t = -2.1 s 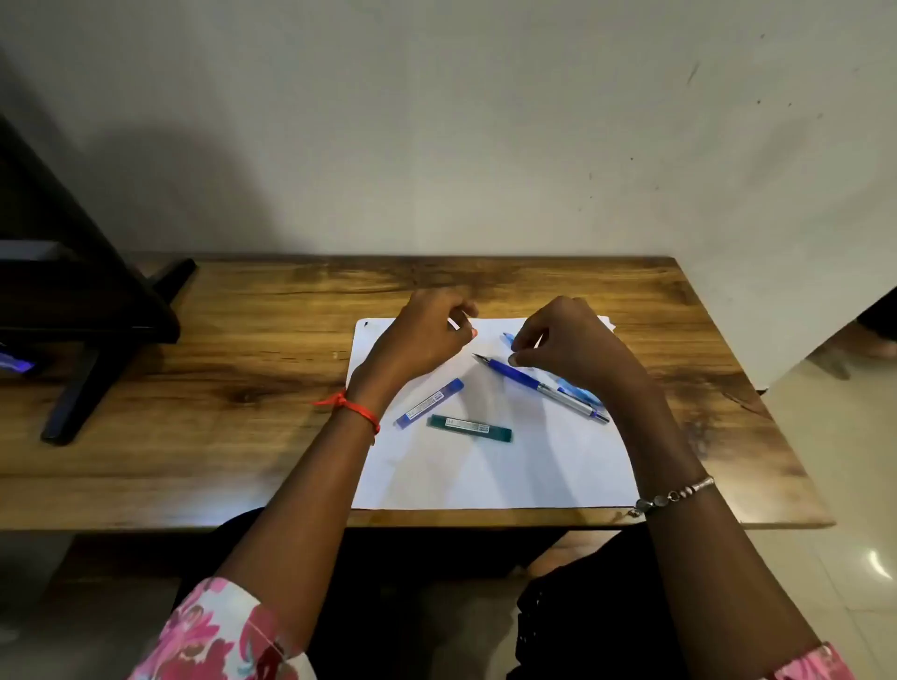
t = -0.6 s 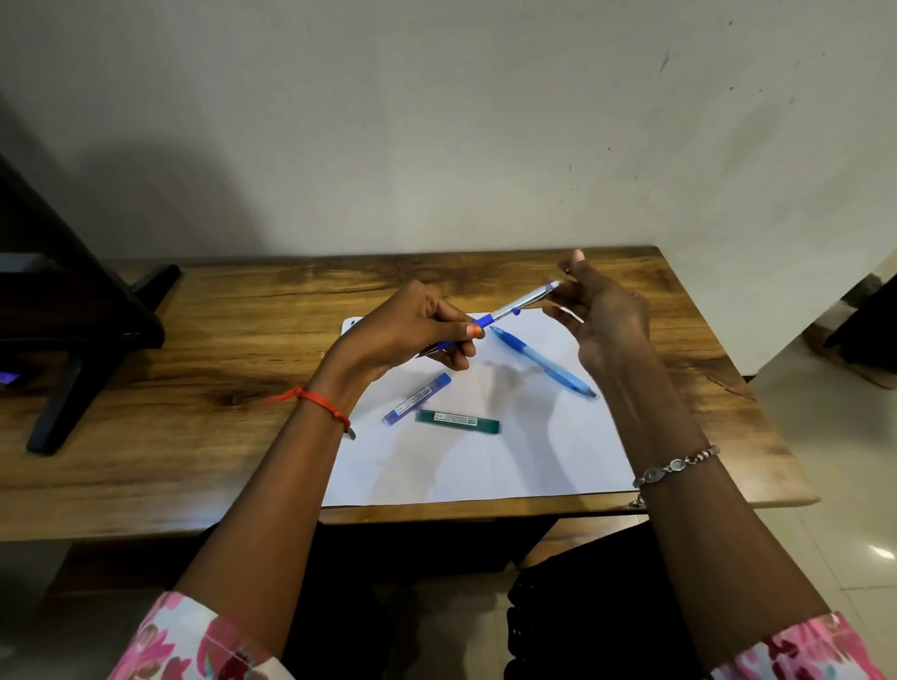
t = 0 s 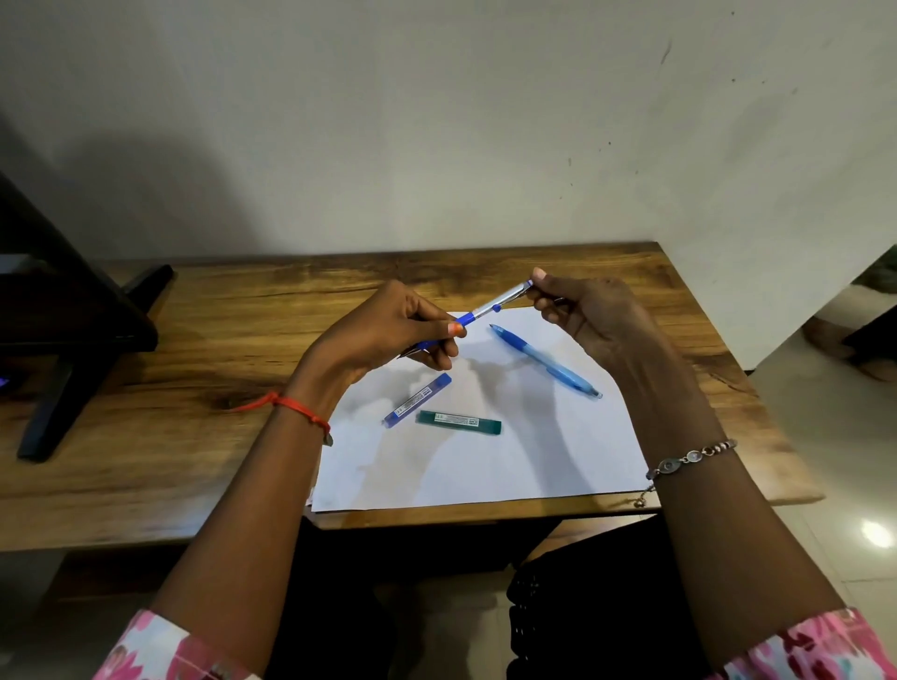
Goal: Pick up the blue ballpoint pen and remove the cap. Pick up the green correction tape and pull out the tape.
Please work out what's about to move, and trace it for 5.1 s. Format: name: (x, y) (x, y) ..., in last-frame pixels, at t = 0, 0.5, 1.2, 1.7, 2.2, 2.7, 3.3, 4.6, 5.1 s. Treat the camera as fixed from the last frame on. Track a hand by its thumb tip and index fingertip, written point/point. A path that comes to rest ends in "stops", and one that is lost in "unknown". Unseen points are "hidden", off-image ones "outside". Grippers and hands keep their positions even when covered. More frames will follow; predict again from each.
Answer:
blue and silver mechanical pencil: (468, 318) (459, 325) (455, 352) (449, 358) (445, 358) (442, 360) (467, 370) stops
small silver pencil cap: (530, 285) hidden hidden (530, 389) stops
green lead refill case: (458, 421) (458, 421) (458, 421) (458, 421) (458, 421) (458, 421) (456, 410) (466, 334) (465, 340)
small green case cap: (493, 426) (493, 426) (493, 426) (493, 426) (493, 426) (493, 426) hidden (525, 282) hidden
left hand: (454, 328)/(460, 335) (444, 333)/(448, 325) (434, 356)/(442, 344) (430, 356)/(435, 338) (428, 336)/(430, 332) (442, 367)/(434, 364) (447, 363)/(437, 365) (461, 330)/(480, 331) (463, 331)/(480, 334)
right hand: (532, 274)/(531, 282) (531, 384)/(532, 384) (538, 383)/(531, 386) (543, 374)/(537, 377) (502, 358)/(494, 355) (489, 362)/(484, 358) (469, 424)/(478, 414) (519, 282)/(510, 285) (502, 323)/(489, 324)

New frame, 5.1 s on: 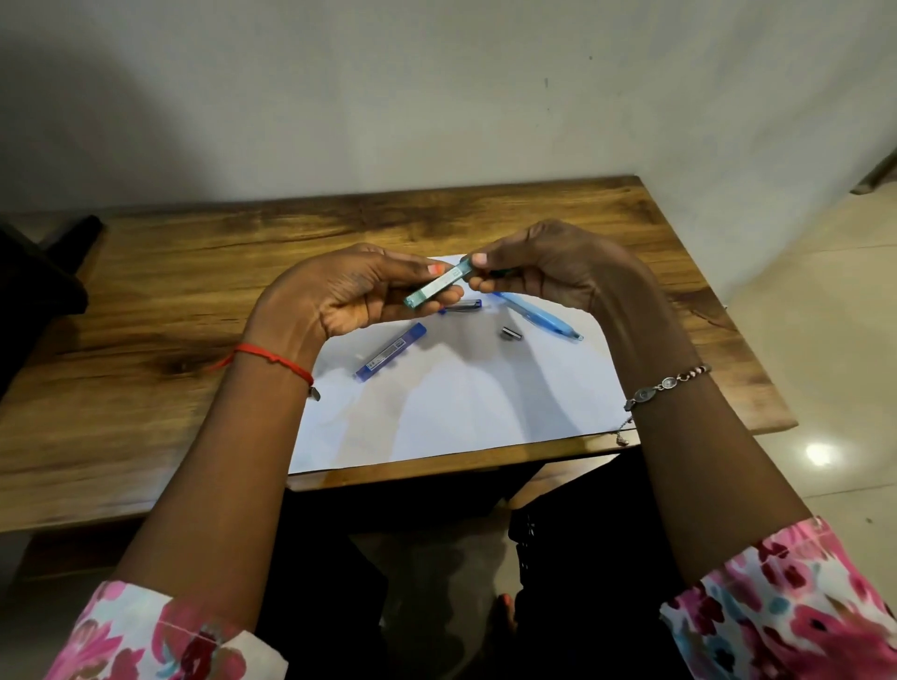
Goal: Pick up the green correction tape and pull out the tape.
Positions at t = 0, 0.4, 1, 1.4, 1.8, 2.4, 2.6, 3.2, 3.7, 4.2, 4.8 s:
small green case cap: hidden hidden hidden hidden hidden hidden hidden hidden (486, 221) (458, 247) (457, 249)
left hand: (437, 274)/(454, 276) (438, 275)/(458, 281) (440, 277)/(461, 284) (442, 274)/(455, 283) (438, 286)/(457, 287) (435, 280)/(456, 273) (428, 267)/(450, 258) (443, 271)/(463, 266) (431, 266)/(448, 262) stops
right hand: (478, 264)/(464, 265) (479, 280)/(464, 278) (476, 278)/(463, 281) (474, 282)/(462, 283) (474, 265)/(465, 271) (484, 200)/(512, 223) (514, 174)/(525, 195) (469, 211)/(476, 230) (491, 221)/(481, 219) (465, 243)/(467, 241) (461, 242)/(460, 229)

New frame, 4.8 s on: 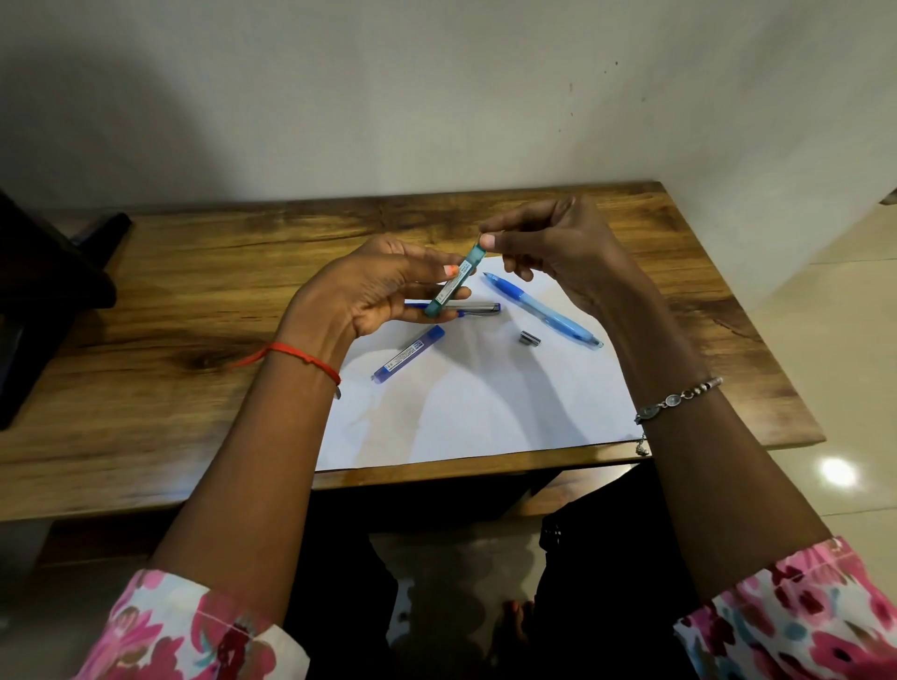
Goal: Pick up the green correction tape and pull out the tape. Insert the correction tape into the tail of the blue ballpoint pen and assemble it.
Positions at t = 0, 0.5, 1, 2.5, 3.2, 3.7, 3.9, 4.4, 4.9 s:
blue and silver mechanical pencil: (451, 306) (451, 306) (451, 306) (451, 306) (458, 254) (469, 249) (470, 250) (466, 252) (461, 249)
green lead refill case: (454, 282) (459, 281) (459, 278) (452, 371) stops
small green case cap: (478, 252) (480, 249) (476, 246) (485, 355) stops
thin pencil lead: hidden hidden hidden (485, 269) (531, 181) (536, 173) (534, 175) hidden hidden
left hand: (456, 279)/(469, 271) (459, 275)/(472, 270) (458, 272)/(474, 266) (458, 293)/(459, 278) (459, 260)/(460, 249) (468, 258)/(471, 244) (469, 260)/(470, 244) (469, 259)/(472, 245) (460, 258)/(464, 243)
right hand: (482, 245)/(482, 233) (483, 240)/(474, 223) (481, 234)/(471, 223) (499, 245)/(498, 251) (552, 160)/(552, 141) (565, 144)/(568, 113) (558, 149)/(562, 118) (516, 178)/(512, 154) (522, 336)/(519, 328)

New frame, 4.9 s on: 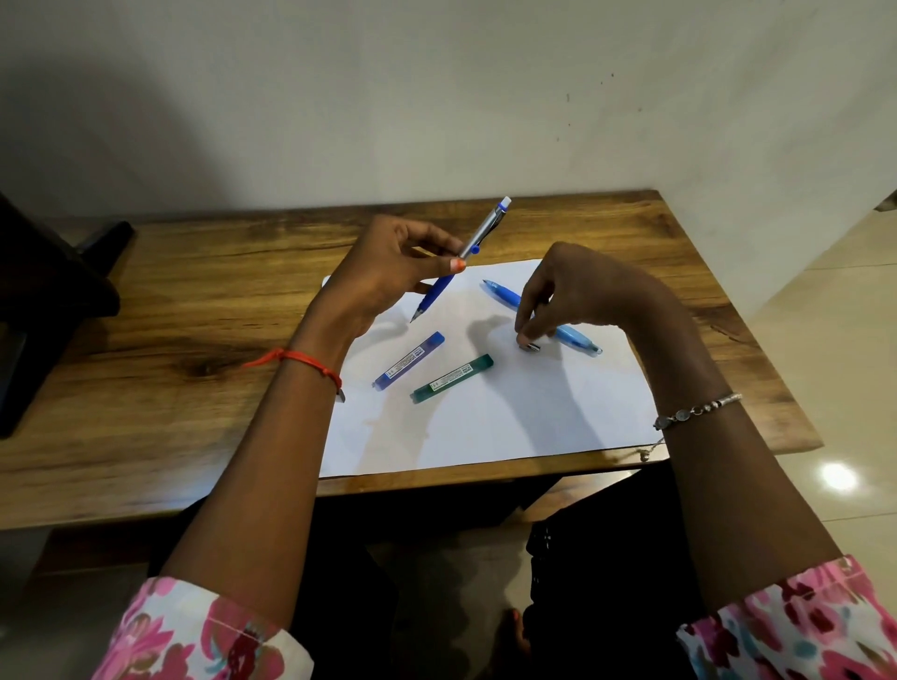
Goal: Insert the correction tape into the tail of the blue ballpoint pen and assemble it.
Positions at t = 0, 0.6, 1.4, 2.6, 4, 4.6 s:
small silver pencil cap: (531, 345) (531, 345) (531, 345) (531, 345) (531, 345) (510, 290)
right hand: (522, 342)/(518, 334) (526, 355)/(512, 347) (518, 358)/(508, 351) (520, 198)/(518, 182) (507, 309)/(518, 307) (516, 287)/(503, 279)

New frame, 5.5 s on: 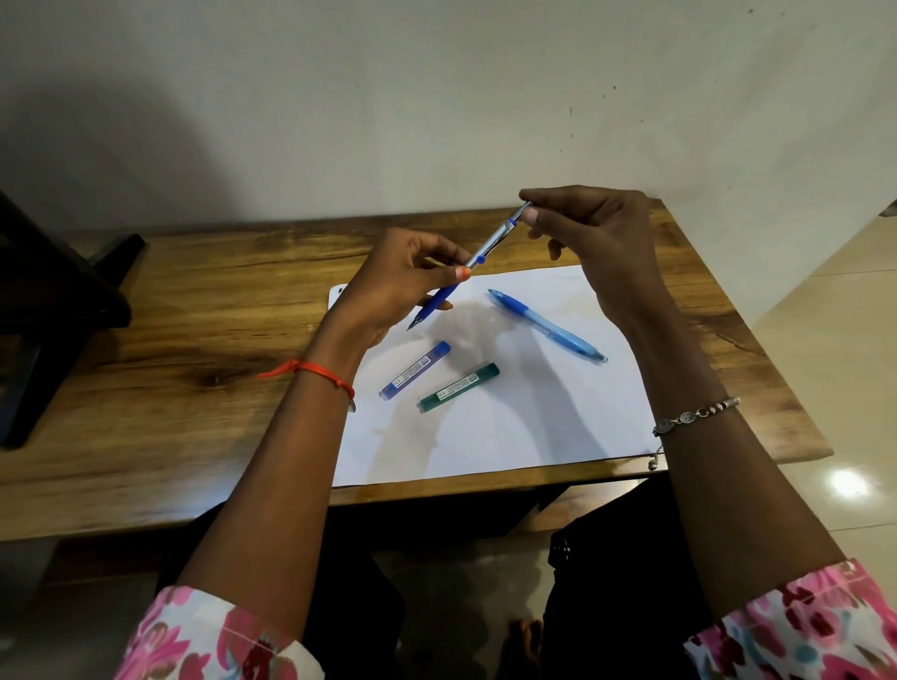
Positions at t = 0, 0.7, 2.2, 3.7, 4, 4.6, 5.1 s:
blue and silver mechanical pencil: (468, 265) (501, 253) (582, 250) (582, 250) (585, 247) (577, 241) (546, 231)
small silver pencil cap: (524, 208) (545, 188) (649, 182) (649, 180) (656, 176) (658, 195) (631, 212)
left hand: (468, 273)/(473, 262) (481, 262)/(497, 269) (494, 332)/(503, 336) (493, 336)/(505, 335) (492, 338)/(507, 337) (500, 306)/(514, 296) (470, 253)/(477, 255)
right hand: (527, 212)/(523, 184) (561, 167)/(528, 181) (643, 176)/(608, 191) (640, 172)/(607, 190) (648, 170)/(607, 189) (652, 188)/(614, 198) (630, 199)/(607, 208)

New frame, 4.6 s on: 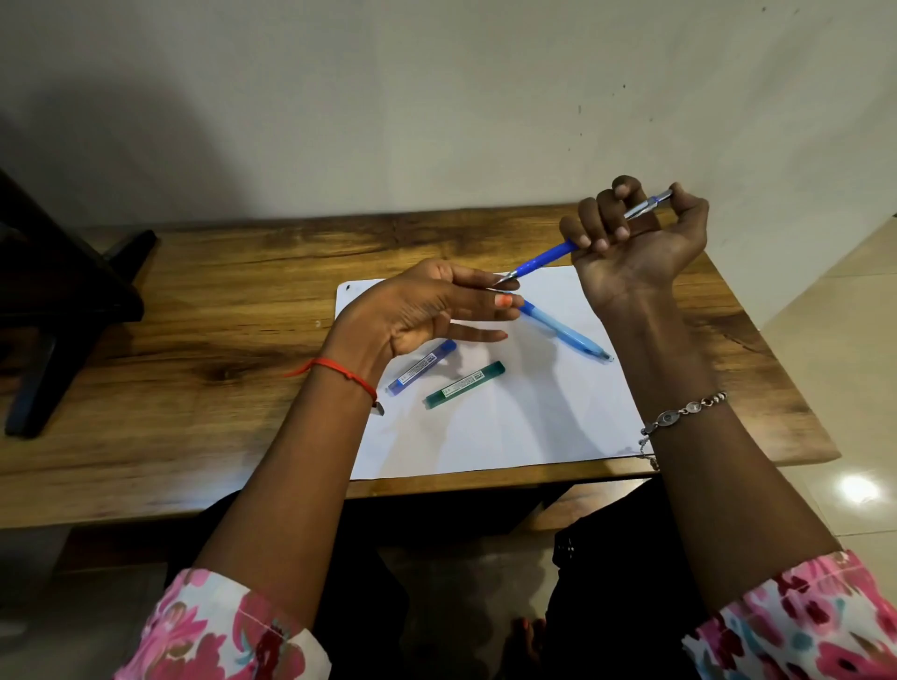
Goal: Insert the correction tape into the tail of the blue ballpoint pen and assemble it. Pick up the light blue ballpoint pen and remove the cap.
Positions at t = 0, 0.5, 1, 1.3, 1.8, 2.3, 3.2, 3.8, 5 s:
blue and silver mechanical pencil: (582, 240) (550, 230) (510, 276) (506, 307) (502, 327) stops
small silver pencil cap: (664, 195) (637, 211) (581, 302) (572, 328) (564, 352) stops
light blue mechanical pencil: (556, 325) (556, 325) (556, 325) (556, 325) (556, 325) (556, 325) (527, 247) (502, 281) (487, 291)
left hand: (505, 304)/(519, 294) (476, 251)/(482, 254) (447, 256)/(449, 255) (445, 285)/(440, 298) (419, 296)/(420, 308) (423, 297)/(422, 307) (507, 273)/(507, 262) (512, 272)/(519, 273) (500, 280)/(507, 288)
right hand: (658, 188)/(620, 197) (636, 199)/(612, 208) (528, 292)/(520, 274) (511, 326)/(512, 307) (507, 345)/(515, 328) (539, 318)/(545, 307) (524, 231)/(523, 246) (537, 205)/(515, 226) (550, 220)/(534, 236)

